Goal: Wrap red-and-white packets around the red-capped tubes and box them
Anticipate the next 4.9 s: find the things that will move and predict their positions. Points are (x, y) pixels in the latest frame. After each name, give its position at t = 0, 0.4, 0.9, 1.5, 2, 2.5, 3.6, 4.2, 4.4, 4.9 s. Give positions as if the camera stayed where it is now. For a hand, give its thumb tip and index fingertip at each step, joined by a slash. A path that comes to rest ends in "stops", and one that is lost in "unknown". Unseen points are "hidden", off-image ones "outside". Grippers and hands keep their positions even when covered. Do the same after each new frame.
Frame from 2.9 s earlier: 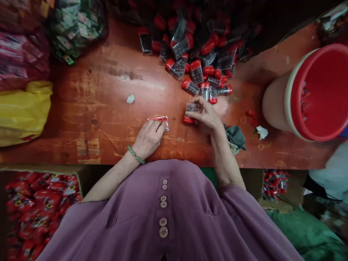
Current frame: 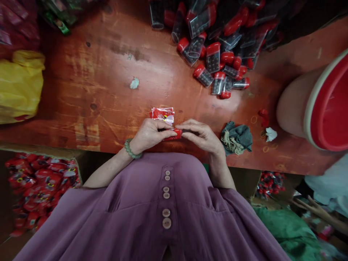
clear tube with red cap: (182, 133) (182, 133) (178, 134) (175, 133) (176, 135) (174, 133) (173, 134) (175, 130) (173, 133) (170, 126)
red-and-white packet sleeve: (169, 133) (169, 133) (165, 135) (162, 133) (163, 136) (160, 134) (159, 135) (160, 129) (161, 131) (151, 117)
left hand: (178, 133)/(178, 133) (179, 134)/(179, 133) (176, 138)/(176, 136) (173, 135)/(174, 132) (173, 138)/(173, 138) (168, 137)/(169, 137) (171, 137)/(167, 142) (172, 134)/(170, 135) (172, 133)/(169, 137) (164, 123)/(163, 121)
right hand: (181, 135)/(174, 129) (177, 137)/(171, 132) (177, 137)/(169, 133) (172, 137)/(164, 133) (173, 140)/(164, 136) (171, 137)/(166, 131) (171, 135)/(167, 131) (169, 130)/(166, 128) (168, 132)/(166, 129) (168, 124)/(167, 113)

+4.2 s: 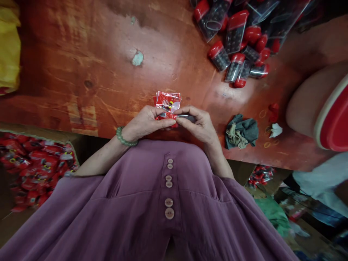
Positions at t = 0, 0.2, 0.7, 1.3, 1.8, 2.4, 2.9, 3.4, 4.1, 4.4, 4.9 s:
clear tube with red cap: (182, 119) (180, 122) (177, 113) (177, 103) (173, 97) (167, 99) (123, 119) hidden hidden hidden hidden
red-and-white packet sleeve: (166, 116) (166, 118) (157, 102) (157, 87) (160, 85) (163, 96) (124, 119) hidden hidden hidden hidden
clear tube with red cap: (219, 57) (219, 57) (219, 57) (219, 57) (219, 57) (219, 57) (219, 57) (219, 57) (219, 57) (216, 56) (204, 97)
left hand: (178, 123)/(175, 124) (179, 122)/(174, 126) (172, 109)/(169, 108) (173, 98)/(170, 100) (174, 97)/(176, 97) (176, 105)/(177, 105) (139, 130)/(142, 121) unknown
right hand: (175, 119)/(172, 116) (174, 121)/(171, 117) (175, 111)/(174, 99) (173, 110)/(173, 100) (173, 105)/(174, 98) (165, 115)/(175, 103) (159, 132)/(160, 113) (169, 111)/(167, 102) (209, 70)/(210, 59) (212, 62)/(216, 48) (213, 93)/(200, 88)

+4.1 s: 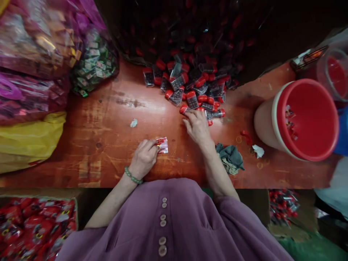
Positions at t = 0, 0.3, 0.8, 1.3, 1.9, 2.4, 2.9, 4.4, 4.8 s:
clear tube with red cap: (187, 111) (186, 112) (183, 140) (174, 156) (174, 160) (172, 163) (172, 163) (171, 155) (170, 152)
red-and-white packet sleeve: (161, 145) (160, 142) (158, 142) (158, 154) (161, 158) (161, 162) (160, 163) (157, 149) (156, 143)
left hand: (159, 148)/(160, 149) (162, 150)/(161, 149) (160, 148)/(160, 150) (166, 158)/(163, 157) (168, 161)/(167, 161) (168, 162)/(167, 162) (169, 167)/(170, 167) (168, 154)/(166, 153) (165, 151)/(165, 153)
right hand: (183, 121)/(182, 115) (184, 115)/(185, 108) (187, 138)/(179, 134) (179, 158)/(171, 154) (176, 159)/(166, 156) (173, 161)/(164, 160) (172, 162)/(164, 161) (167, 157)/(166, 150) (166, 154)/(165, 144)

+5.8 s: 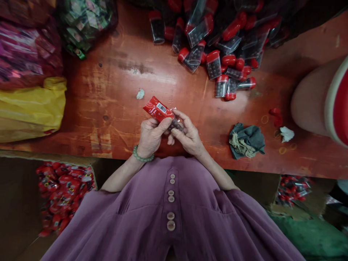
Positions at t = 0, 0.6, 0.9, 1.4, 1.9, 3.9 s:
clear tube with red cap: (175, 124) (173, 123) (171, 126) (170, 137) (158, 136) hidden
red-and-white packet sleeve: (158, 110) (157, 110) (157, 110) (165, 121) (144, 125) hidden
left hand: (173, 119)/(172, 128) (171, 115)/(169, 123) (172, 119)/(170, 125) (176, 134)/(174, 135) (151, 137)/(159, 137) (169, 194)/(168, 186)
right hand: (173, 129)/(171, 110) (167, 130)/(168, 108) (167, 134)/(165, 109) (161, 146)/(165, 113) (159, 144)/(157, 121) (174, 129)/(168, 129)

